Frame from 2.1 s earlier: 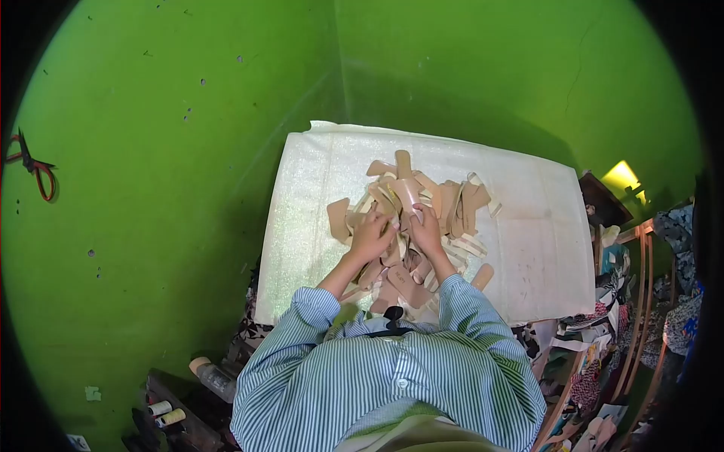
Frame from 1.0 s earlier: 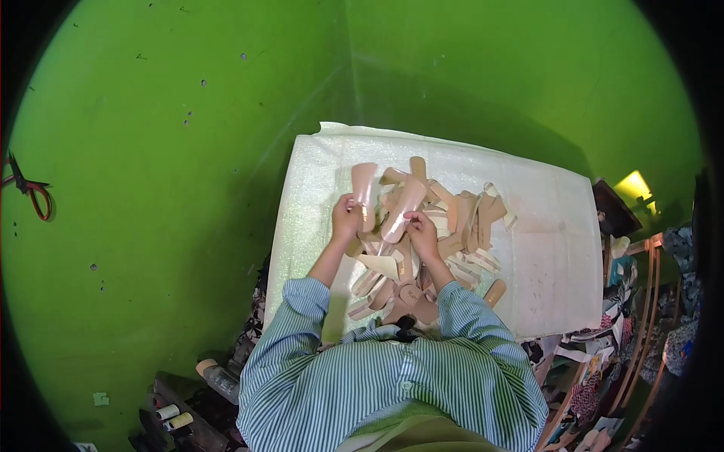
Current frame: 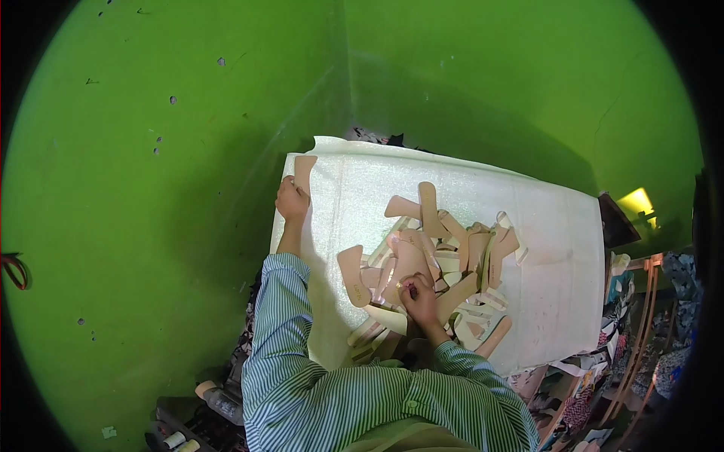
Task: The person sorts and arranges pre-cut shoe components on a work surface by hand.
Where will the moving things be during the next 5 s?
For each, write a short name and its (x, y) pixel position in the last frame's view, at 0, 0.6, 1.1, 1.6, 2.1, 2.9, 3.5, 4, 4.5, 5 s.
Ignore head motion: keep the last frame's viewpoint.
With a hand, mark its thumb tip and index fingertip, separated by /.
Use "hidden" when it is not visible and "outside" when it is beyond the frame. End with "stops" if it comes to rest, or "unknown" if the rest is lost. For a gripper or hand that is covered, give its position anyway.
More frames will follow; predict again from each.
tan insole piece: (407, 267) (408, 267) (351, 242) (309, 241) (302, 250) stops
tan insole piece: hidden hidden (403, 251) (403, 251) (403, 251) (403, 257) (419, 237) (421, 249) (404, 257) (357, 222)
left hand: (299, 189)/(293, 179) (393, 269)/(391, 263) (341, 253)/(345, 249) (308, 256)/(306, 251) (348, 279)/(337, 267) (350, 269)/(349, 266) (352, 262)/(352, 259) (339, 268)/(342, 265) (338, 272)/(340, 267) (343, 275)/(344, 270)
right hand: (405, 289)/(407, 284) (408, 287)/(408, 284) (407, 285)/(410, 284) (408, 289)/(410, 285) (381, 287)/(383, 272) (402, 276)/(409, 251) (436, 257)/(441, 246) (409, 267)/(407, 257) (400, 273)/(399, 268) (361, 240)/(366, 230)

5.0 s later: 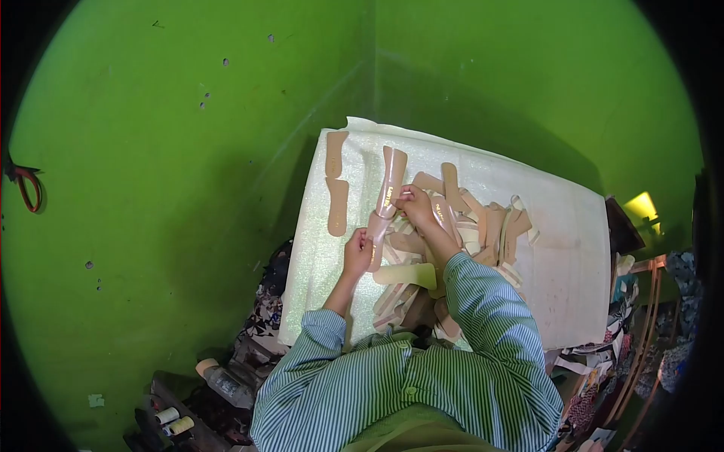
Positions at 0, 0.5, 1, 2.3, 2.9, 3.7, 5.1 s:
tan insole piece: (377, 238) (379, 257) (376, 255) (378, 251) (368, 186) (347, 151) (348, 150)
tan insole piece: (391, 181) (348, 205) (350, 204) (350, 187) stops
left hand: (371, 237)/(372, 234) (379, 244)/(376, 236) (331, 222)/(327, 221) (376, 240)/(373, 229) (365, 200)/(363, 198) (343, 176)/(340, 161) (344, 212)/(332, 193)
right hand: (392, 202)/(396, 195) (355, 217)/(360, 202) (355, 221)/(360, 211) (395, 226)/(393, 215) (383, 198)/(381, 196) (356, 159)/(356, 158) (348, 185)/(352, 176)

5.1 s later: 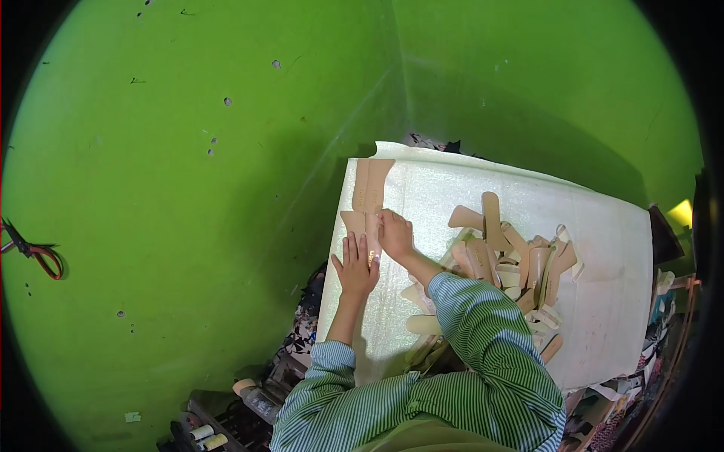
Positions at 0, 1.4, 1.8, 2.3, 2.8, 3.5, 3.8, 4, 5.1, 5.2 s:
tan insole piece: (467, 218) (467, 218) (467, 218) (467, 218) (439, 201) (388, 240) (391, 242) (392, 243) (396, 230) (396, 230)
tan insole piece: (492, 220) (492, 220) (492, 220) (491, 217) (464, 212) (435, 240) (431, 241) (426, 227) (399, 186) (400, 187)
right hand: (379, 227)/(382, 217) (384, 227)/(388, 225) (401, 219)/(408, 212) (493, 222)/(503, 215) (460, 220)/(460, 208) (430, 243)/(430, 237) (433, 240)/(430, 234) (432, 231)/(428, 225) (410, 194)/(411, 187) (411, 195)/(412, 188)

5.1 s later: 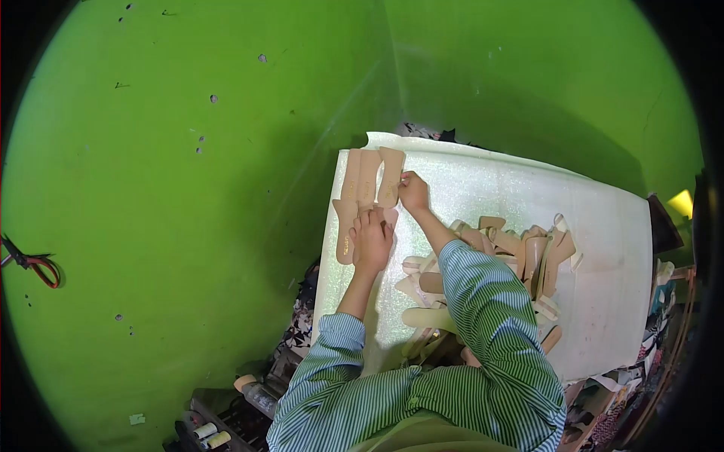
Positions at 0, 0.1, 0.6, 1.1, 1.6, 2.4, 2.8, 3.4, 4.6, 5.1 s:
tan insole piece: (352, 174) (352, 174) (352, 174) (352, 174) (352, 174) (352, 171) (362, 171) (381, 187) (387, 285) (387, 285)
tan insole piece: (345, 231) (345, 231) (345, 231) (345, 231) (345, 231) (345, 231) (345, 231) hidden (355, 183) (353, 164)
tan insole piece: (368, 177) (368, 177) (368, 177) (368, 177) (368, 177) (368, 177) (372, 169) (391, 189) (391, 285) (391, 285)
tan insole piece: (367, 242) (367, 242) (367, 242) (367, 242) (367, 242) (367, 242) (367, 242) (367, 242) (362, 191) (366, 174)
tan insole piece: (387, 223) (387, 223) (382, 226) (385, 245) (385, 245) (385, 245) (385, 245) (385, 245) (372, 198) (375, 181)
tan insole piece: (390, 177) (391, 178) (399, 219) (402, 240) stops
left hand: (387, 226)/(378, 211) (385, 227)/(377, 213) (377, 242)/(376, 231) (393, 259)/(395, 250) (395, 258)/(396, 249) (356, 194)/(347, 183) (356, 185)/(347, 176) (368, 201)/(371, 197) (354, 192)/(347, 184) (352, 173)/(345, 167)
right hand: (402, 184)/(403, 177) (403, 186)/(404, 178) (412, 223)/(414, 214) (415, 252)/(420, 241) (461, 251)/(464, 236) (404, 231)/(405, 214) (411, 230)/(411, 218) (402, 219)/(407, 205) (378, 177)/(375, 168) (381, 158)/(378, 150)

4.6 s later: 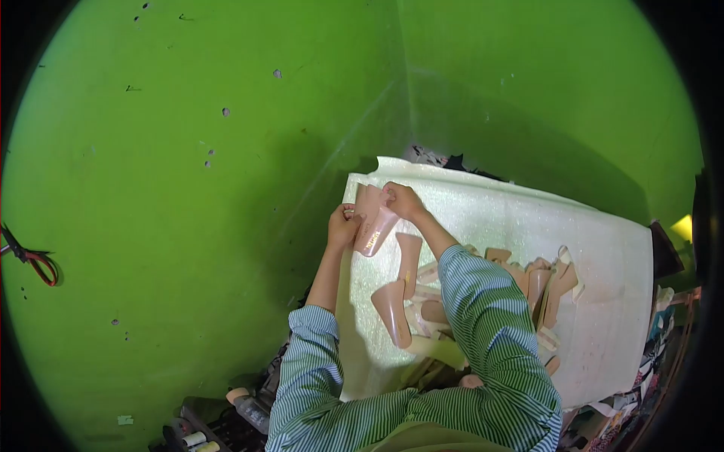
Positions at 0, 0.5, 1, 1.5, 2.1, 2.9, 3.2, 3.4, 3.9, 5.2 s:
tan insole piece: (389, 313) (389, 313) (389, 313) (389, 313) (390, 314) (391, 313) (378, 292) (362, 272) (347, 268) (345, 257)
tan insole piece: (363, 209) (362, 189) (358, 190) (357, 199) stops
tan insole piece: (394, 313) (394, 313) (394, 313) (394, 313) (394, 314) (393, 313) (381, 292) (373, 275) (372, 266) (365, 260)
tan insole piece: (371, 219) (376, 200) stops
tan insole piece: (380, 226) (384, 209) (384, 210) (390, 206) stops
tan insole piece: (408, 263) (408, 263) (408, 263) (408, 263) (410, 255) (409, 206) stops
tan insole piece: hidden hidden hidden hidden (444, 271) (444, 271) (444, 271) (444, 271) (444, 271) (435, 287)
left hand: (362, 218)/(355, 209) (361, 198)/(354, 192) (357, 196)/(349, 189) (379, 219)/(379, 205) (382, 301)/(379, 288) (382, 297)/(382, 287) (370, 277)/(371, 271) (358, 254)/(356, 251) (355, 242)/(356, 236) (411, 307)/(414, 292)
right hand: (387, 204)/(384, 194) (391, 185)/(388, 176) (393, 185)/(387, 174) (402, 187)/(398, 176) (418, 232)/(416, 224) (422, 183)/(427, 177) (388, 260)/(390, 256) (382, 261)/(387, 256) (390, 245)/(386, 237) (441, 272)/(436, 260)

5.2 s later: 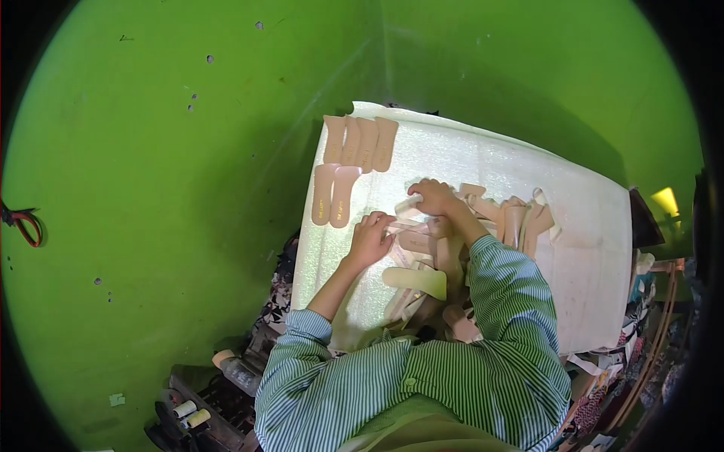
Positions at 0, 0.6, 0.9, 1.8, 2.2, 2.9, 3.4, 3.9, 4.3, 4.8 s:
tan insole piece: (412, 205) (441, 215) (432, 220) (421, 206) (403, 152) (402, 145) stops
tan insole piece: (406, 226) (408, 229) (408, 226) (399, 215) (393, 218) (383, 209) (359, 192) stops
tan insole piece: hidden hidden hidden hidden (409, 209) (409, 209) (394, 208) (378, 192) stops
tan insole piece: hidden hidden hidden hidden hidden hidden hidden hidden (442, 236) (425, 230)
left hand: (389, 236)/(391, 221) (394, 238)/(396, 224) (394, 232)/(395, 225) (391, 242)/(385, 223) (385, 239)/(383, 229) (380, 232)/(380, 232) (354, 212)/(347, 208) (354, 213)/(348, 205) (379, 270)/(390, 253) (383, 271)/(384, 264)
right hand: (417, 203)/(412, 192) (433, 226)/(429, 217) (431, 213)/(422, 207) (427, 208)/(421, 203) (405, 164)/(406, 156) (420, 187)/(428, 178) (412, 181)/(409, 177) (400, 173)/(398, 168) (420, 220)/(417, 207) (427, 222)/(422, 211)

